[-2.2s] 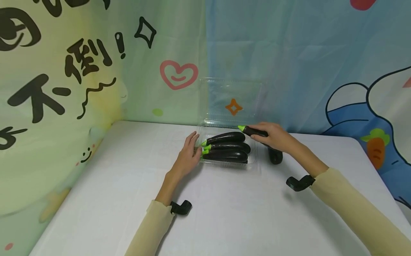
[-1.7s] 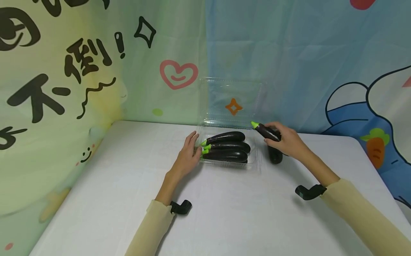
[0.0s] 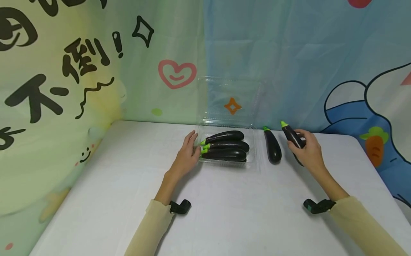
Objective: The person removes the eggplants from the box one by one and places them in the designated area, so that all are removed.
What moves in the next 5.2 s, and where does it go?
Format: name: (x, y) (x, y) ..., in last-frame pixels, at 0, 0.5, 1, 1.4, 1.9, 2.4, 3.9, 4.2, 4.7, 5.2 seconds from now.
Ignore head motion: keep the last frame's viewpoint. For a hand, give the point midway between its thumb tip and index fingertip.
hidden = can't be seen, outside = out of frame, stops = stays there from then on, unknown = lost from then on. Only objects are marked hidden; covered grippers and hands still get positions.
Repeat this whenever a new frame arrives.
dark purple eggplant with green stem: (294, 139) (297, 139) (295, 140) (295, 140) (295, 140) (293, 141) (287, 143) stops

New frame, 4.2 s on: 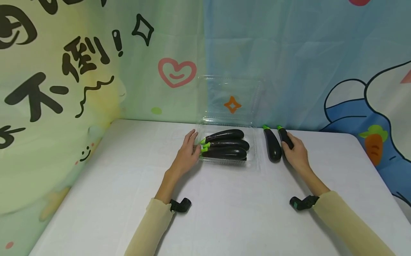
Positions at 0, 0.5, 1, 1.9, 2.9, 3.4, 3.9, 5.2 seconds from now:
dark purple eggplant with green stem: (225, 151) (225, 151) (225, 151) (225, 151) (224, 151) (224, 152) (224, 152) (253, 146)
right hand: (289, 137) (288, 136) (287, 135) (265, 128) (223, 150) (218, 153) (218, 152) (256, 140)

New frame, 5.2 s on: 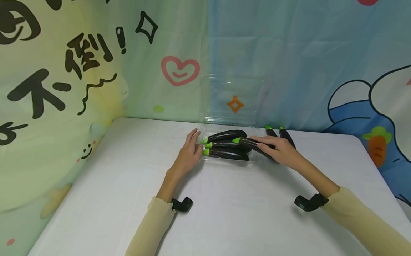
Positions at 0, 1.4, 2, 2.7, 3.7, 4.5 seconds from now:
dark purple eggplant with green stem: (256, 146) (296, 137) (305, 137) (311, 139) (313, 139) (305, 141)
right hand: (259, 141) (297, 136) (308, 137) (312, 139) (315, 138) (307, 138)

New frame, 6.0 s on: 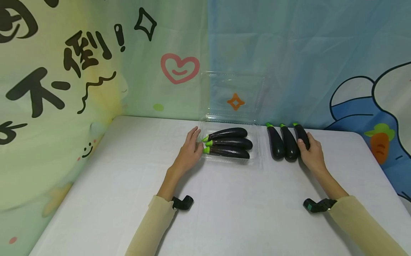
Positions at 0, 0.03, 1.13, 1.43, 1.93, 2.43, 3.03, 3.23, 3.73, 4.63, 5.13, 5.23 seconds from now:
right hand: (307, 135) (307, 135) (309, 134) (315, 130) (304, 127) (257, 139) (235, 141) (232, 138) (227, 134) (224, 133) stops

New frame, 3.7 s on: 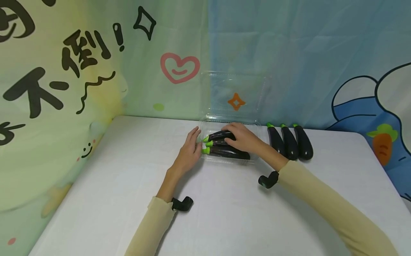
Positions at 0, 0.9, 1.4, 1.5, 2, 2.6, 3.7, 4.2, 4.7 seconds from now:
dark purple eggplant with green stem: (227, 134) (226, 133) (225, 133) (225, 134) (226, 134) (228, 131) (232, 129) (238, 130) (244, 132)
right hand: (228, 135) (225, 133) (225, 132) (224, 132) (224, 132) (228, 130) (235, 128) (241, 129) (246, 130)

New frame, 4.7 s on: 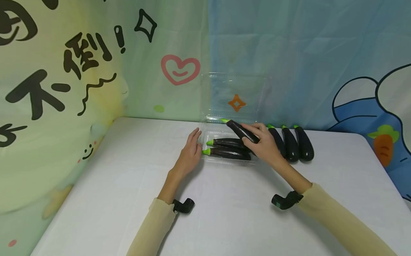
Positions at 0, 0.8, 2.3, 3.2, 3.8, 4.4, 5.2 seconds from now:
dark purple eggplant with green stem: (244, 133) (262, 145) (281, 182) (285, 191) stops
right hand: (247, 131) (263, 136) (278, 165) (285, 175) (284, 176) (283, 175) (280, 176)

